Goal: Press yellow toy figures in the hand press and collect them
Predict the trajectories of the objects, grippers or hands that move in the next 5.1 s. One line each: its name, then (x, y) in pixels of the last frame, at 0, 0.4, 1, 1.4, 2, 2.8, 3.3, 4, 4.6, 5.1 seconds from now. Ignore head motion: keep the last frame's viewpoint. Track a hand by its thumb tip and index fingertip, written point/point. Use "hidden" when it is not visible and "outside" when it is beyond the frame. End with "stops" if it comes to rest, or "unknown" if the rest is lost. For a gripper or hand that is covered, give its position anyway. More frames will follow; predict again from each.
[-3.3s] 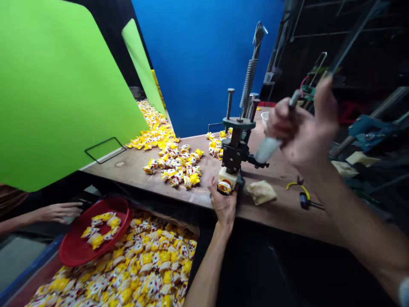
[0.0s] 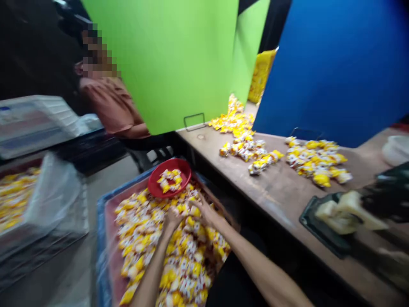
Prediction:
bunch of yellow toy figures: (259, 159) (259, 159) (251, 158) (244, 159) (239, 173) (192, 226) hidden hidden hidden hidden
bunch of yellow toy figures: hidden hidden hidden (248, 145) (248, 145) (248, 145) (248, 145) (244, 151) (257, 160) (205, 219)
left hand: (193, 212)/(182, 202) (246, 159)/(239, 136) (241, 161)/(240, 146) (238, 151)/(233, 147) (231, 167)/(225, 165) unknown
right hand: (195, 222)/(189, 204) (265, 177)/(265, 148) (252, 176)/(252, 151) (249, 174)/(249, 154) (258, 174)/(256, 167) (203, 227)/(198, 217) (230, 176)/(226, 165) (242, 150)/(242, 138) (254, 156)/(258, 152) (204, 220)/(208, 211)

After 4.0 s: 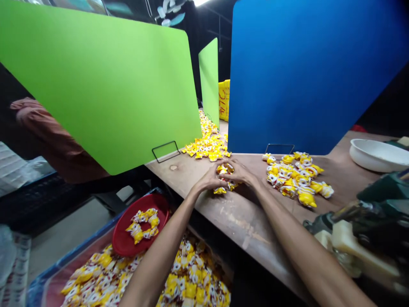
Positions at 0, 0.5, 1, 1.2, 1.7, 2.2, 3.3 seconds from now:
bunch of yellow toy figures: (224, 177) (240, 186) (183, 287) outside hidden hidden hidden
left hand: (230, 185)/(226, 163) (243, 201)/(241, 174) outside/(183, 268) outside (216, 249)/(211, 234) (296, 193)/(297, 183) (336, 293)/(301, 252)
right hand: (222, 176)/(221, 162) (235, 182)/(240, 176) (180, 293)/(187, 272) outside outside outside outside

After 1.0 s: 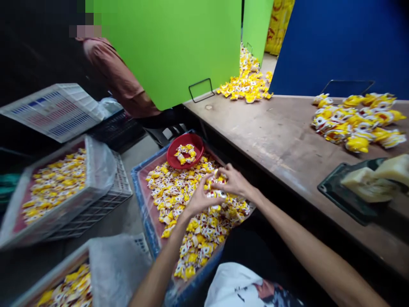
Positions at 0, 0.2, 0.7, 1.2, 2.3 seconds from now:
bunch of yellow toy figures: (216, 184) (227, 214) hidden hidden hidden
left hand: (225, 199)/(216, 174) (231, 221)/(222, 203) (244, 165)/(240, 157) (340, 136)/(347, 126) (349, 195)/(325, 174)
right hand: (215, 185)/(218, 178) (223, 210)/(223, 201) (295, 245)/(284, 228) outside outside

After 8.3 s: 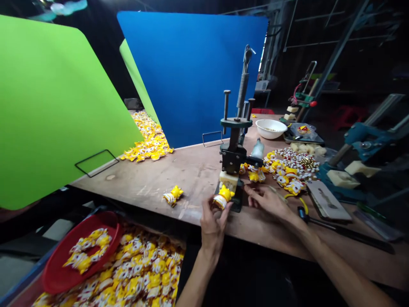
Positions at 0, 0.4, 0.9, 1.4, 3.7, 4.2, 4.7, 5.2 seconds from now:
hand press lever with white sleeve: (258, 151) (258, 151) (256, 181) hidden (265, 150) (264, 156) stops
yellow toy figure: (173, 196) (173, 196) (173, 196) (173, 196) (173, 196) (173, 196) (169, 179) (166, 177)
yellow toy figure: (224, 197) (228, 186) (226, 192) (224, 186) (179, 184) (179, 184) (179, 184) (178, 175)
yellow toy figure: hidden hidden hidden hidden (223, 190) (194, 185) (191, 188) (191, 188)
left hand: (229, 205)/(217, 197) (231, 193)/(223, 185) (234, 195)/(215, 185) (229, 191)/(219, 187) (232, 190)/(222, 182) (189, 179)/(183, 184) (178, 190)/(172, 181) (174, 176)/(168, 174)
right hand: (243, 189)/(247, 204) (265, 152)/(260, 160) (237, 211)/(242, 220) unknown

